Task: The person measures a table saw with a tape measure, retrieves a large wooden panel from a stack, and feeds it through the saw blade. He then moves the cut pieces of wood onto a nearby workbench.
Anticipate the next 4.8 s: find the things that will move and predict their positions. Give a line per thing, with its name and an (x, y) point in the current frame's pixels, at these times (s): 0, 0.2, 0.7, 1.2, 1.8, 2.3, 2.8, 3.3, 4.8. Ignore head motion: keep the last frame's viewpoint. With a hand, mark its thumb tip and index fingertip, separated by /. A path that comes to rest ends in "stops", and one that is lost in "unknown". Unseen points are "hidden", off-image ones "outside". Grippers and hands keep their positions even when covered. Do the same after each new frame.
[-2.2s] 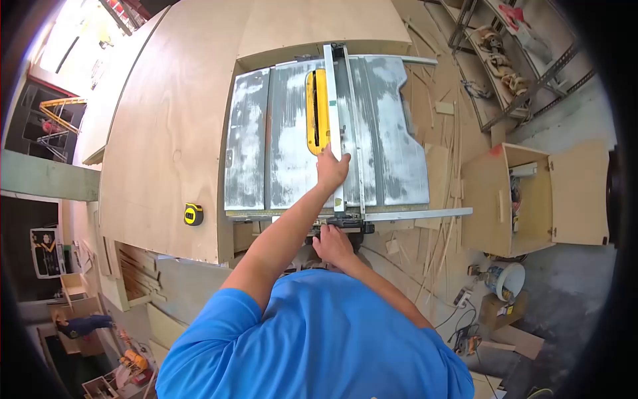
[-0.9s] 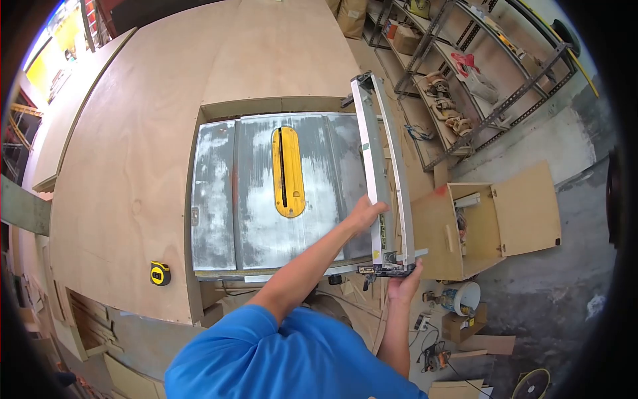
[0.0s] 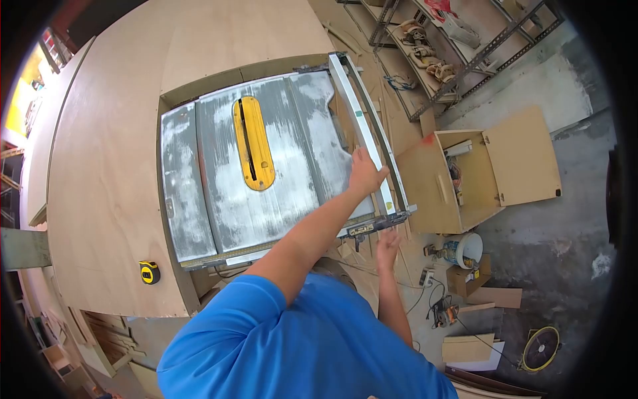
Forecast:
yellow and black tape measure: (150, 272) (150, 272) (150, 272) (176, 256) (263, 245) (248, 230) (249, 230) (250, 229) (163, 242)
left hand: (386, 168)/(365, 149) (386, 174)/(365, 148) (173, 225)/(155, 218) (181, 255)/(165, 246) (268, 259)/(268, 226) (259, 237)/(253, 215) (261, 236)/(256, 216) (260, 238)/(255, 218) (170, 231)/(170, 233)
right hand: (386, 231)/(387, 233) (352, 247)/(350, 252) (370, 236)/(374, 242) (310, 259)/(316, 269) (308, 223)/(312, 227) (372, 193)/(377, 187) unknown

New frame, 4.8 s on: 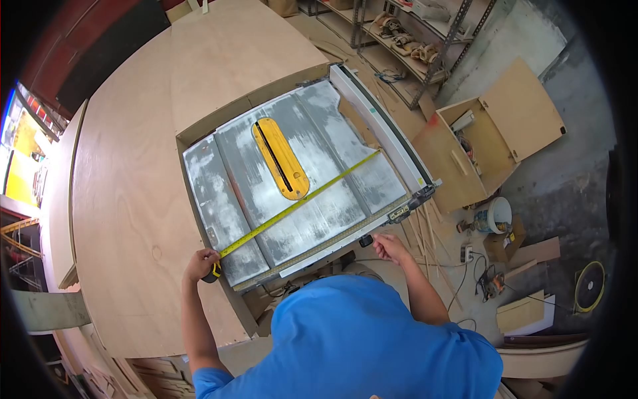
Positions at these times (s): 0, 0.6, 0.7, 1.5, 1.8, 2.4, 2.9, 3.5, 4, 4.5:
silver table saw rip fence: (384, 125) (384, 125) (386, 121) (397, 115) (399, 115) (407, 113) (418, 110) (423, 109) (424, 105) (416, 90)
yellow and black tape measure: (211, 270) (210, 245) (213, 243) (229, 228) (233, 226) (245, 221) (257, 216) (264, 227) (265, 257) (262, 271)
left hand: (217, 256)/(218, 259) (215, 227)/(213, 229) (218, 225)/(216, 227) (232, 213)/(230, 213) (236, 209)/(235, 208) (247, 203)/(245, 204) (260, 199)/(258, 201) (266, 207)/(262, 210) (263, 238)/(263, 241) (260, 251)/(262, 251)
right hand: (375, 235)/(375, 245) (371, 234)/(361, 237) (369, 235)/(360, 241) (370, 233)/(361, 242) (370, 234)/(360, 241) (368, 232)/(362, 236) (367, 233)/(358, 237) (367, 231)/(364, 233) (452, 132)/(456, 125) (450, 141)/(457, 127)

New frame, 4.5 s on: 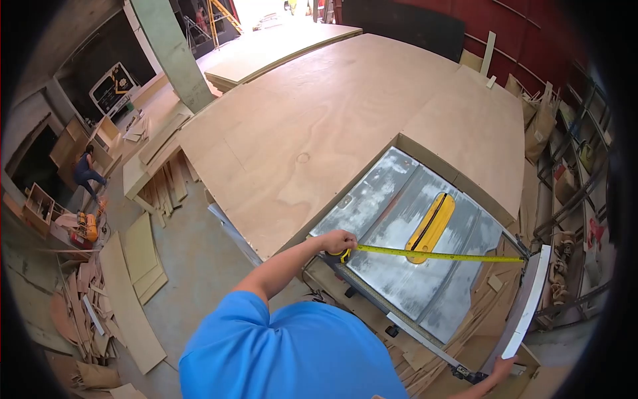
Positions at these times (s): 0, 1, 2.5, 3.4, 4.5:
silver table saw rip fence: (528, 302) (516, 312) (513, 307) stops
yellow and black tape measure: (338, 254) (357, 219) (362, 216) (366, 220) (378, 232)
left hand: (356, 246)/(355, 248) (372, 213)/(371, 213) (378, 207)/(375, 208) (379, 210)/(378, 211) (388, 223)/(392, 220)
right hand: (500, 356)/(514, 354) (451, 302)/(444, 300) (389, 321)/(394, 328) (387, 323)/(386, 327) (389, 321)/(395, 327)

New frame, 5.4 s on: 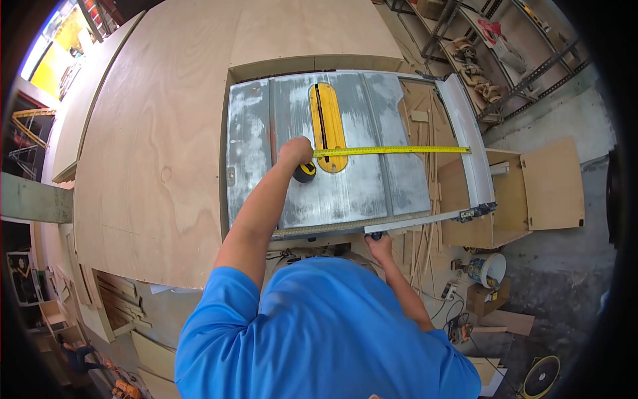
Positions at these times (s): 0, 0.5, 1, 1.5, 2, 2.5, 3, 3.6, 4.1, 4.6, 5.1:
yellow and black tape measure: (304, 171) (304, 171) (305, 171) (306, 171) (305, 171) (304, 171) (305, 171) (305, 171) (295, 224) (305, 306) (287, 330)
right hand: (367, 235)/(373, 236) (368, 235)/(372, 236) (367, 235)/(371, 236) (367, 235)/(372, 236) (368, 235)/(372, 237) (368, 236)/(371, 235) (368, 236)/(372, 235) (368, 236)/(371, 236) (419, 220)/(411, 217) (400, 199)/(395, 199) (329, 271)/(335, 276)

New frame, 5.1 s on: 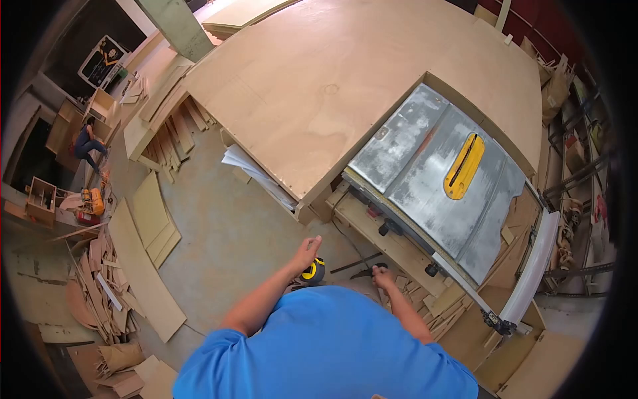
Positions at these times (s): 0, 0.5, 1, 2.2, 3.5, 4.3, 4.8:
yellow and black tape measure: (311, 270) (279, 279) (342, 216) (351, 206) (348, 204) hidden hidden
left hand: (319, 239)/(317, 241) (272, 256)/(280, 259) (241, 264)/(241, 267) (236, 238)/(237, 242) (238, 230)/(238, 234) (175, 233)/(179, 236) (161, 205)/(164, 211)
right hand: (373, 265)/(373, 274) (275, 271)/(282, 272) (348, 206)/(348, 214) (347, 208)/(348, 213) (368, 206)/(366, 204) (232, 192)/(236, 194) (202, 162)/(207, 165)

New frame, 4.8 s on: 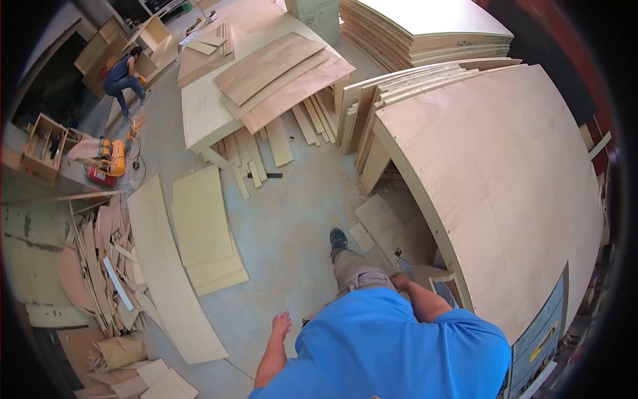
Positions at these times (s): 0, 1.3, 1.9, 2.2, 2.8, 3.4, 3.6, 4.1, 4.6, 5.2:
large pale plywood panel: (439, 14) (439, 14) (439, 14) (439, 14) outside (439, 1) (445, 4) (448, 8) (449, 2) outside
left hand: (289, 310)/(289, 314) (274, 94)/(272, 100) (359, 32)/(355, 34) (397, 25)/(397, 28) (403, 24)/(400, 30) (408, 22)/(408, 28) (408, 26)/(405, 30) (433, 40)/(426, 46) (399, 6)/(399, 15) outside/(418, 5)
right hand: (385, 280)/(386, 283) (408, 102)/(421, 105) (424, 111)/(433, 121) (464, 88)/(461, 98) (410, 28)/(417, 34) (424, 36)/(414, 33) (427, 39)/(414, 38) (452, 49)/(440, 52) (452, 40)/(446, 42) (443, 12)/(439, 13)

